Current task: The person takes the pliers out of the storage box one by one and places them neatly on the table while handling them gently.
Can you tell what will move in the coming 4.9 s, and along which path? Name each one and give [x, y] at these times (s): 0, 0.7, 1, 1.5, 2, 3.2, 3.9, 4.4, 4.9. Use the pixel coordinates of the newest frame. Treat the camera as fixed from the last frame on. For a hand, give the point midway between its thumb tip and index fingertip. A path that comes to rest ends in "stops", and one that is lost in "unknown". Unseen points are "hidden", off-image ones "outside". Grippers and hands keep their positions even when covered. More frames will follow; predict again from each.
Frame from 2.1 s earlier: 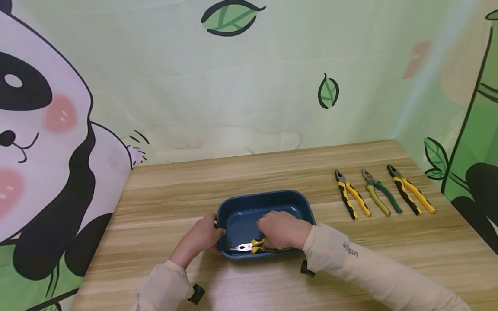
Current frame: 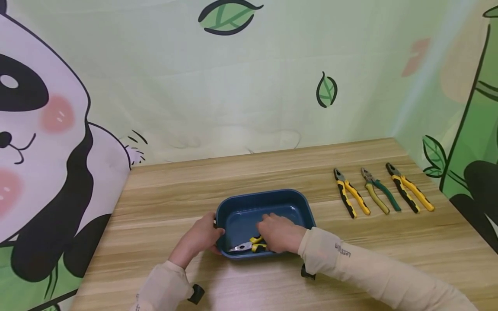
yellow and black needle-nose pliers: [257, 244] [258, 238] [257, 235] [255, 235] [254, 235] [258, 234] [258, 227] [257, 221] [257, 214]
right hand: [260, 236] [259, 234] [258, 233] [259, 233] [256, 233] [262, 230] [261, 225] [261, 218] [260, 212]

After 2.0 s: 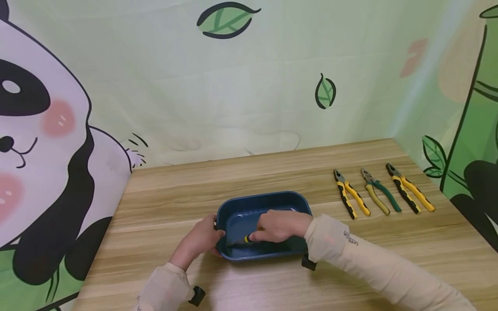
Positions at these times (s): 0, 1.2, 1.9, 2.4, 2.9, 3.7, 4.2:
yellow and black needle-nose pliers: [254, 237] [257, 235] [257, 228] [256, 222] [256, 215] [254, 206] [256, 196]
right hand: [256, 234] [262, 231] [261, 226] [260, 219] [259, 213] [261, 205] [260, 196]

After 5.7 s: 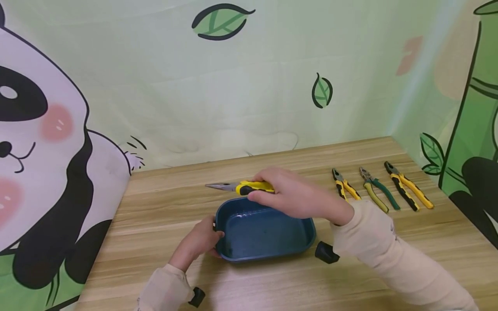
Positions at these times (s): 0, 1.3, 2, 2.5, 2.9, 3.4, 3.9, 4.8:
yellow and black needle-nose pliers: [248, 188] [250, 197] [265, 188] [280, 182] [290, 178] [307, 176] [322, 174] [338, 172]
right hand: [248, 191] [249, 196] [263, 189] [275, 183] [286, 179] [302, 177] [314, 175] [328, 172]

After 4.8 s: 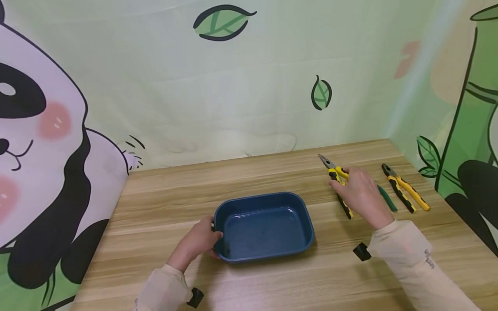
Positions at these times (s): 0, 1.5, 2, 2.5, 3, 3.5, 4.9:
yellow and black needle-nose pliers: [337, 174] [335, 172] [327, 179] [326, 184] [325, 189] stops
right hand: [327, 173] [323, 176] [317, 184] [318, 184] [318, 187] [317, 188] [313, 194]

